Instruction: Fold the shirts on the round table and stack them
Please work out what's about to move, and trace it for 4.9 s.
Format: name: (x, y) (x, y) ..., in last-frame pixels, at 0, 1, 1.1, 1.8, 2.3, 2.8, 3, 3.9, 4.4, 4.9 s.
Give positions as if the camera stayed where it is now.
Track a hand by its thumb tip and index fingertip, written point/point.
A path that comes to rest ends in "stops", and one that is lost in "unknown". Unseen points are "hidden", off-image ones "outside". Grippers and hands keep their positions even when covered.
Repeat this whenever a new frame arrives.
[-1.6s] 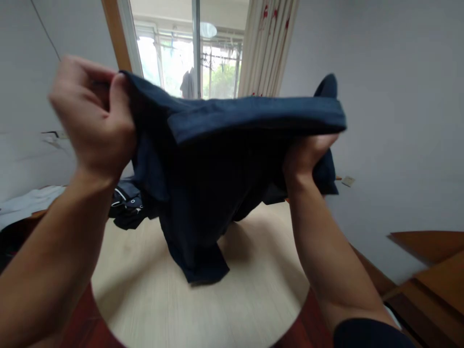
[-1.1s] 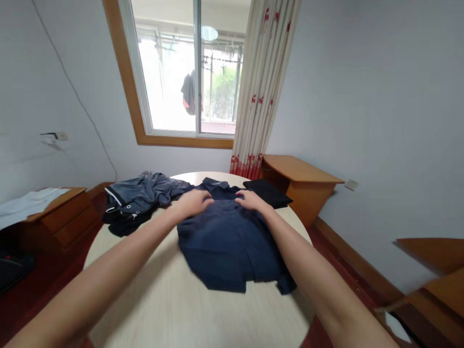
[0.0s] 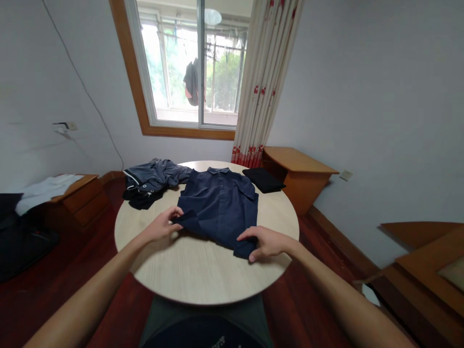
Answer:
navy short-sleeved button shirt: (219, 208) (222, 233) (221, 232) (219, 231) (220, 238) (221, 244) (219, 240) (219, 244) (225, 259) (222, 250)
left hand: (185, 226)/(184, 219) (200, 221)/(196, 223) (212, 214)/(209, 211) (195, 209)/(190, 202) (194, 220)/(188, 211) (216, 220)/(212, 216) (208, 210)/(204, 204) (202, 207)/(199, 200) (213, 222)/(209, 214) (181, 201)/(175, 196)
right hand: (250, 258)/(239, 244) (248, 216)/(251, 215) (229, 212)/(231, 207) (243, 208)/(249, 200) (247, 215)/(253, 206) (230, 215)/(230, 208) (233, 207)/(235, 201) (240, 204)/(242, 198) (235, 213)/(238, 207) (248, 199)/(253, 195)

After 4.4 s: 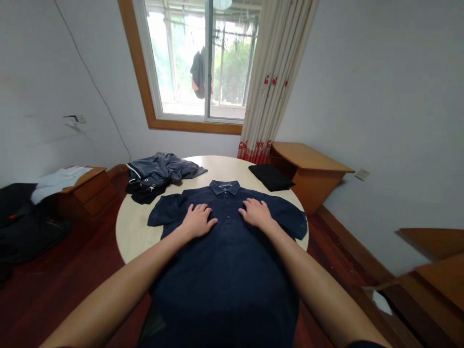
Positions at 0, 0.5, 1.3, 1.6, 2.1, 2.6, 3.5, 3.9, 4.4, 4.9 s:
navy short-sleeved button shirt: (226, 259) (223, 249) (224, 252) (223, 252) (220, 238) (222, 238) (220, 240) (219, 240) (220, 238) (223, 243)
left hand: (216, 220)/(212, 211) (183, 197)/(177, 192) (159, 205)/(151, 205) (208, 204)/(204, 196) (200, 195)/(196, 188) (159, 201)/(152, 201) (195, 196)/(189, 189) (194, 191)/(189, 184) (204, 198)/(198, 191) (203, 197)/(198, 192)
right hand: (238, 212)/(242, 206) (253, 197)/(259, 193) (266, 206)/(272, 201) (235, 203)/(239, 196) (234, 194)/(238, 188) (242, 191)/(242, 186) (240, 194)/(241, 189) (240, 195)/(240, 190) (241, 194)/(241, 188) (285, 206)/(294, 203)

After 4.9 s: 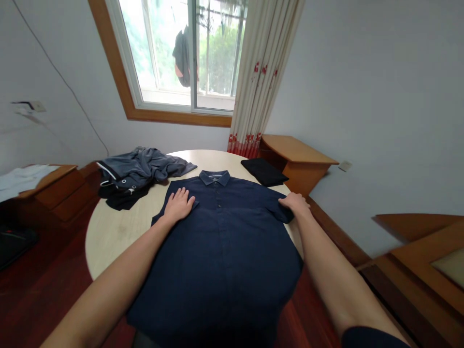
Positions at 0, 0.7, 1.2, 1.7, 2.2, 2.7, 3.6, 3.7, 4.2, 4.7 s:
navy short-sleeved button shirt: (218, 246) (216, 244) (215, 242) (215, 239) (216, 240) (215, 242) (217, 241) (216, 241) (214, 227) (214, 220)
left hand: (193, 197)/(188, 191) (192, 196)/(189, 192) (186, 195)/(181, 187) (186, 191)/(179, 183) (196, 198)/(191, 190) (194, 194)/(188, 187) (190, 196)/(184, 187) (190, 195)/(184, 186) (191, 183)/(185, 177) (190, 171)/(187, 166)
right hand: (280, 201)/(289, 197) (243, 188)/(247, 191) (242, 191)/(250, 186) (245, 190)/(252, 184) (234, 196)/(238, 189) (239, 194)/(243, 188) (241, 194)/(244, 188) (240, 193)/(244, 187) (236, 182)/(240, 177) (236, 180)/(239, 175)

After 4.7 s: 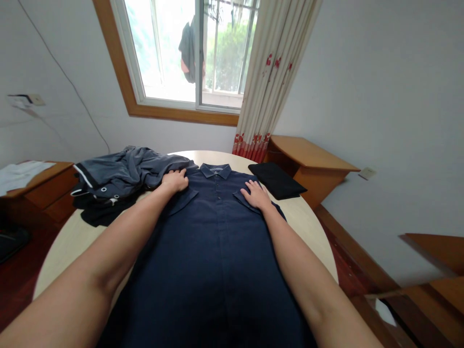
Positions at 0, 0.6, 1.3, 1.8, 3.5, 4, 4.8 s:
navy short-sleeved button shirt: (214, 238) (212, 233) (213, 232) (213, 243) (240, 267) (238, 259) (235, 246)
left hand: (187, 177)/(184, 170) (185, 166)/(182, 164) (193, 181)/(189, 174) unknown
right hand: (241, 190)/(245, 183) (241, 189)/(245, 183) (240, 186)/(244, 180) (226, 201)/(230, 192) (203, 254)/(204, 237) (209, 304)/(193, 283) outside

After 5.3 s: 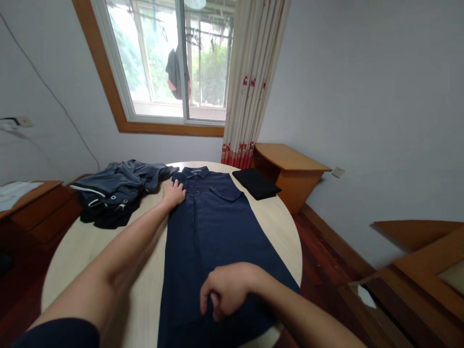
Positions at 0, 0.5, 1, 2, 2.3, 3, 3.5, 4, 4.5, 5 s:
navy short-sleeved button shirt: (218, 235) (212, 241) (211, 230) (211, 234) (210, 237) (213, 238) (210, 244) (214, 228) stops
left hand: (186, 191)/(183, 186) (195, 223)/(189, 211) (195, 230)/(192, 215) (155, 315)/(160, 316) (148, 322)/(156, 322) (202, 293)/(207, 257) (185, 224)/(191, 219) (192, 197)/(188, 187) (190, 182)/(186, 176) (192, 189)/(187, 182)
right hand: (217, 319)/(204, 319) (209, 228)/(213, 215) (208, 219)/(212, 208) (208, 222)/(212, 210) unknown

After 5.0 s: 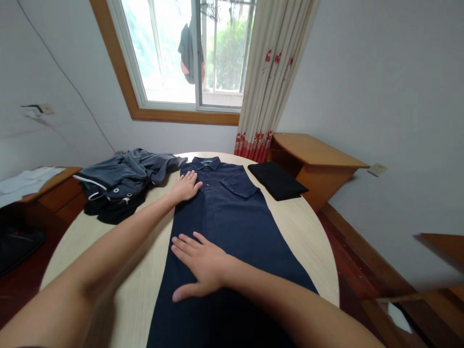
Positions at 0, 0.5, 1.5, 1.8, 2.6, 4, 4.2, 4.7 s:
navy short-sleeved button shirt: (225, 227) (221, 243) (219, 248) (207, 252) (209, 231) (209, 218) stops
left hand: (201, 183)/(197, 174) (206, 222)/(204, 206) (226, 274)/(232, 249) (228, 277)/(243, 259) (238, 305)/(246, 295) (230, 289)/(244, 258) (228, 279)/(241, 251) (227, 257)/(232, 244)
right hand: (171, 302)/(167, 250) (232, 237)/(232, 223) (287, 264)/(285, 253) (250, 341)/(238, 307) unknown

